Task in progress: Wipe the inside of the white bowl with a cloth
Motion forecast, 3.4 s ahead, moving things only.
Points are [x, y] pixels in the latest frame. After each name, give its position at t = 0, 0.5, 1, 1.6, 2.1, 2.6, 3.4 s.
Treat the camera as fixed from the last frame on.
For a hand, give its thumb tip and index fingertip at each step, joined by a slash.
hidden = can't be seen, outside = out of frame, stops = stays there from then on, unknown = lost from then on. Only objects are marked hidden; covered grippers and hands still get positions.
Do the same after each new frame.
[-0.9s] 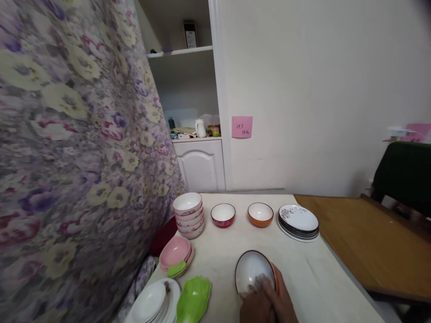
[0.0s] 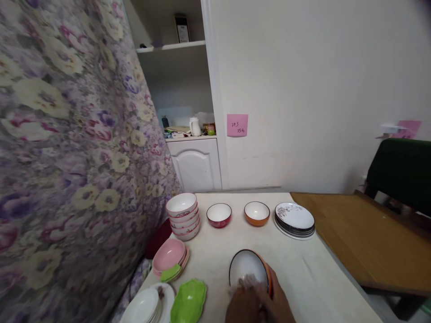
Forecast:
small whitish cloth: [248, 284] [253, 286] [258, 284] [259, 283] [257, 280] [253, 280] [260, 285]
left hand: [260, 308]/[264, 290] [262, 308]/[266, 294] [267, 301]/[268, 292] [265, 304]/[268, 290] [263, 303]/[268, 289] [263, 305]/[265, 290] [271, 309]/[269, 281]
right hand: [259, 280]/[263, 261] [263, 283]/[267, 261] [265, 281]/[268, 261] [268, 277]/[268, 262] stops

